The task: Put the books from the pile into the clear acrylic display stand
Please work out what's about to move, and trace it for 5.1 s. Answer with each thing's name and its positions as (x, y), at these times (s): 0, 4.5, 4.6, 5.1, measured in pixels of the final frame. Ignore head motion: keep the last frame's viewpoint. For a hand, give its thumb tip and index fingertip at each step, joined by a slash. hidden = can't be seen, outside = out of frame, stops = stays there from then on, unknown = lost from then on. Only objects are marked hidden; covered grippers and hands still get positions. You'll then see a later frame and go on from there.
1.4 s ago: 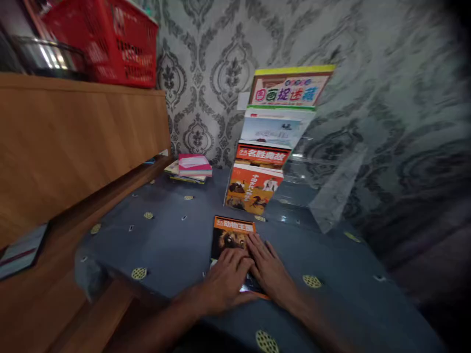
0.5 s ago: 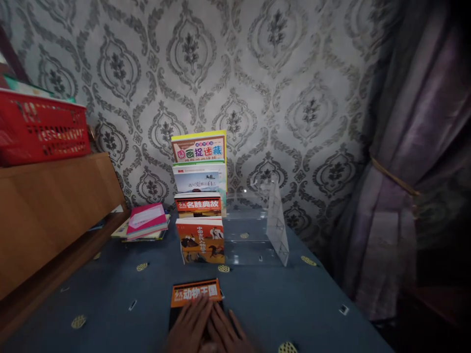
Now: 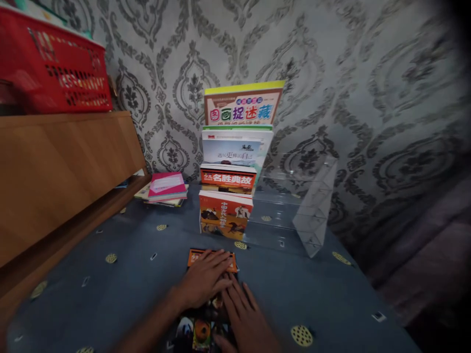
black and orange lion book: (206, 302) (216, 299) stops
left hand: (232, 284)/(234, 261) (201, 262)/(200, 247) (204, 265)/(206, 250) (219, 272)/(222, 255)
right hand: (219, 335)/(215, 285) (228, 274)/(224, 276) (228, 273)/(223, 269) (234, 288)/(219, 260)

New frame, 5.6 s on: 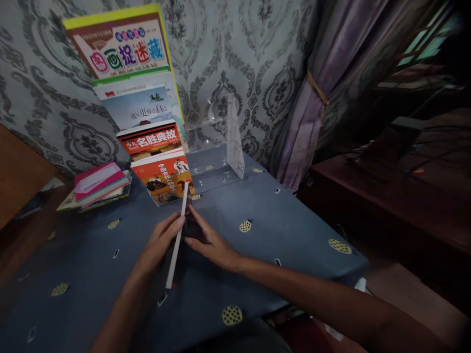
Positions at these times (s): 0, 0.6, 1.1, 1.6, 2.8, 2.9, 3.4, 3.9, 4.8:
black and orange lion book: (178, 237) (176, 238) (204, 238) (199, 242) (186, 247) (186, 248) (186, 232) (150, 141) (197, 152)
right hand: (184, 239)/(185, 205) (204, 213)/(189, 204) (204, 209)/(191, 216) (207, 206)/(197, 211) (193, 224)/(190, 226) (193, 225)/(190, 226) (198, 214)/(194, 214) (176, 151)/(169, 141) (214, 151)/(209, 149)

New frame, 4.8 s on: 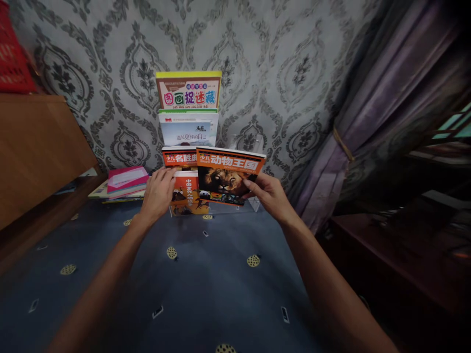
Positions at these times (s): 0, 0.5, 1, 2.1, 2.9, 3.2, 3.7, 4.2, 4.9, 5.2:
black and orange lion book: (227, 177) (224, 182) (215, 184) (231, 173) (237, 169) (222, 173) (214, 182) (213, 187) hidden hidden
left hand: (174, 178)/(179, 169) (171, 181)/(176, 170) (170, 183)/(174, 168) (170, 186)/(170, 171) (172, 185)/(170, 172) (173, 184)/(170, 173) (172, 185)/(170, 171) (171, 187)/(172, 177) (170, 188)/(174, 184) (169, 189)/(173, 189)
right hand: (243, 181)/(236, 177) (240, 184)/(231, 179) (231, 184)/(223, 178) (245, 176)/(239, 174) (253, 173)/(246, 168) (236, 176)/(228, 170) (210, 186)/(206, 183) (215, 193)/(212, 192) (211, 192)/(205, 192) (211, 197)/(205, 196)

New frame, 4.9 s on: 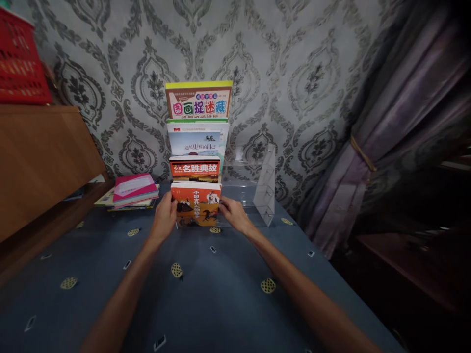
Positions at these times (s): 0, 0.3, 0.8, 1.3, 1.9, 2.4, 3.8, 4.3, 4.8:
left hand: (176, 200)/(180, 195) (175, 200)/(179, 200) (178, 189)/(180, 177) (177, 186)/(181, 178) (182, 196)/(171, 180) (178, 200)/(172, 187) (143, 203)/(135, 192) (140, 197)/(137, 191) (138, 200)/(137, 195)
right hand: (219, 204)/(212, 203) (219, 209)/(212, 208) (218, 212)/(213, 208) (214, 210)/(213, 203) (215, 209)/(213, 206) (213, 210)/(213, 208) (196, 268)/(205, 264) (168, 279)/(165, 273) (169, 278)/(167, 276)

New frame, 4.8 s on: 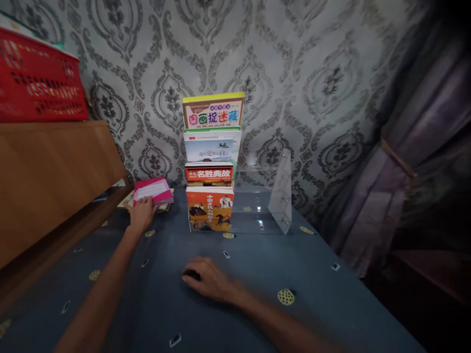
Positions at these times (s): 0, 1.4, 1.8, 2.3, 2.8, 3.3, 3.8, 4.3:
pink picture puzzle book: (152, 191) (152, 198) (152, 204) (153, 212) (153, 223) (151, 235) (149, 257) (176, 274)
left hand: (156, 203)/(154, 199) (139, 218)/(149, 205) (143, 226)/(150, 213) (135, 219)/(124, 212) (140, 235)/(132, 221) (134, 253)/(137, 244) (128, 284)/(140, 275) (159, 313)/(175, 305)
right hand: (183, 279)/(181, 277) (183, 277)/(182, 280) (183, 277)/(181, 281) (183, 277)/(181, 281) (183, 277)/(181, 280) (182, 277)/(180, 281) (184, 272)/(185, 282) (179, 302)/(172, 293)

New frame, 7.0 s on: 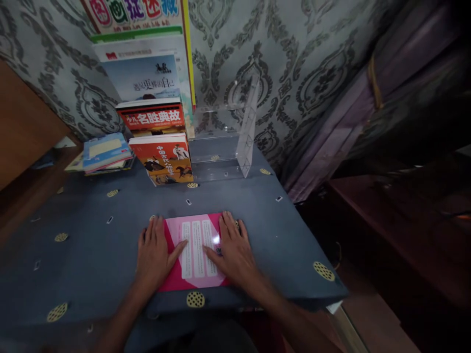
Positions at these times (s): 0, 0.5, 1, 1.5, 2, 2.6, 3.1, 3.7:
pink picture puzzle book: (194, 251) (196, 250) (195, 250) (188, 291) (189, 308) (179, 289) (191, 227) (191, 229)
left hand: (182, 239)/(162, 215) (185, 238)/(176, 217) (180, 240)/(171, 219) (169, 275)/(164, 244) (172, 342)/(168, 272) (113, 312)/(136, 283) (158, 226)/(159, 213) (174, 224)/(179, 215)
right hand: (204, 245)/(216, 216) (206, 247)/(221, 219) (207, 248)/(221, 220) (224, 344)/(221, 266) (234, 317)/(216, 283) (229, 280)/(216, 269) (225, 232)/(224, 220) (221, 228)/(220, 219)

